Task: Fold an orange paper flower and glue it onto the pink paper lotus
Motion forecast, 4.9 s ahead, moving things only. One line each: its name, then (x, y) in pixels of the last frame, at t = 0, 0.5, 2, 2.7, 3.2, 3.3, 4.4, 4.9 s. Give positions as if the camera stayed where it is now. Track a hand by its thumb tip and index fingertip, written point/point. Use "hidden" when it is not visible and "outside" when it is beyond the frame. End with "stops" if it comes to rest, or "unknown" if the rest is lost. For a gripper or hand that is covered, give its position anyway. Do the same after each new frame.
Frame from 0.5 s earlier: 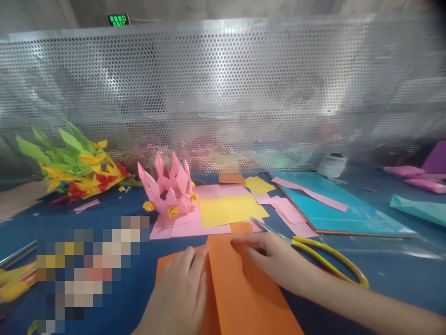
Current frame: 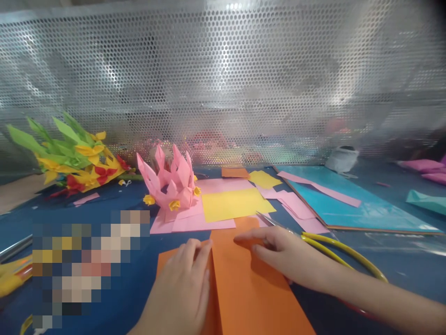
long orange paper strip: (251, 288) (254, 291) (259, 294) (262, 300) (265, 304) (266, 303) (278, 309) (282, 306)
long orange paper strip: (188, 293) (188, 294) (188, 296) (189, 308) (190, 312) (191, 313) (192, 301) (199, 296)
left hand: (205, 267)/(216, 245) (200, 270)/(216, 249) (204, 291)/(224, 284) (206, 295)/(226, 299) outside/(229, 320) outside/(231, 327) outside outside
right hand: (256, 250)/(233, 240) (259, 255)/(234, 252) (265, 271)/(250, 256) (268, 276)/(255, 263) (272, 277)/(259, 264) (274, 278)/(261, 266) (298, 320)/(276, 283) (299, 316)/(280, 299)

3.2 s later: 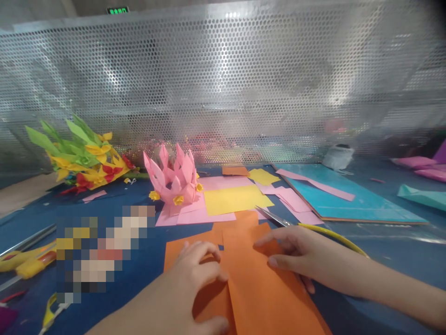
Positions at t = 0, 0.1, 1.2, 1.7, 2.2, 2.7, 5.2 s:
long orange paper strip: (263, 284) (265, 283) (275, 289) (277, 282) (277, 283) (282, 282) (306, 289)
long orange paper strip: (197, 288) (198, 289) (197, 285) (204, 276) (206, 275) (203, 272) hidden
left hand: (214, 319)/(231, 295) (214, 326)/(233, 300) outside outside/(251, 322) outside/(253, 329) outside unknown
right hand: (270, 260)/(258, 251) (271, 261)/(260, 252) (292, 296)/(274, 268) (292, 287)/(276, 276) (295, 298)/(279, 282) (326, 333)/(288, 297) (345, 334)/(338, 321)

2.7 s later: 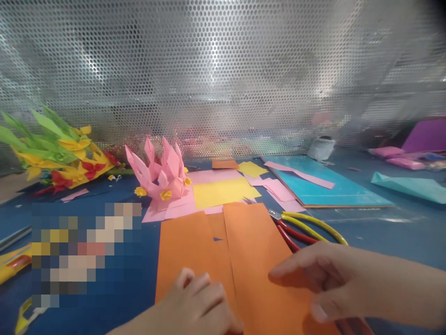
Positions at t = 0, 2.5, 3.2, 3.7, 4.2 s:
long orange paper strip: (265, 268) (286, 272) (287, 272) (272, 214) (262, 176)
long orange paper strip: (190, 265) hidden hidden hidden (204, 281)
right hand: (302, 310)/(271, 281) (320, 310)/(314, 298) outside/(302, 293) unknown

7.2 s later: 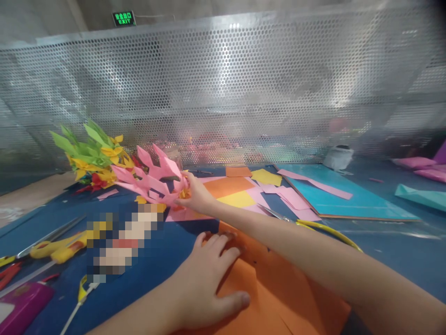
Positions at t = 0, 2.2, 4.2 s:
pink paper lotus: (155, 181) (171, 178) (171, 178)
long orange paper strip: (232, 284) (224, 270) (263, 287)
orange paper square: (296, 293) hidden (302, 232)
left hand: (249, 300)/(245, 254) (260, 331)/(251, 270) (248, 272)/(249, 247)

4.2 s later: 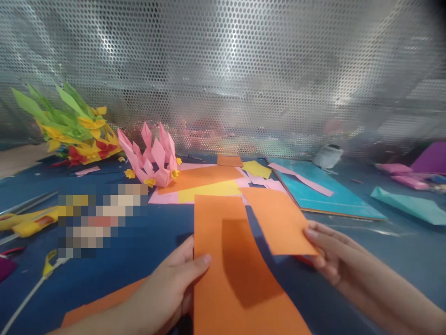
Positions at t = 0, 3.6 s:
long orange paper strip: (233, 270) (260, 240)
orange paper square: (279, 221) (164, 233)
left hand: (220, 256)/(226, 232) (230, 244)/(225, 254)
right hand: (293, 233)/(294, 236) (264, 323)/(244, 283)

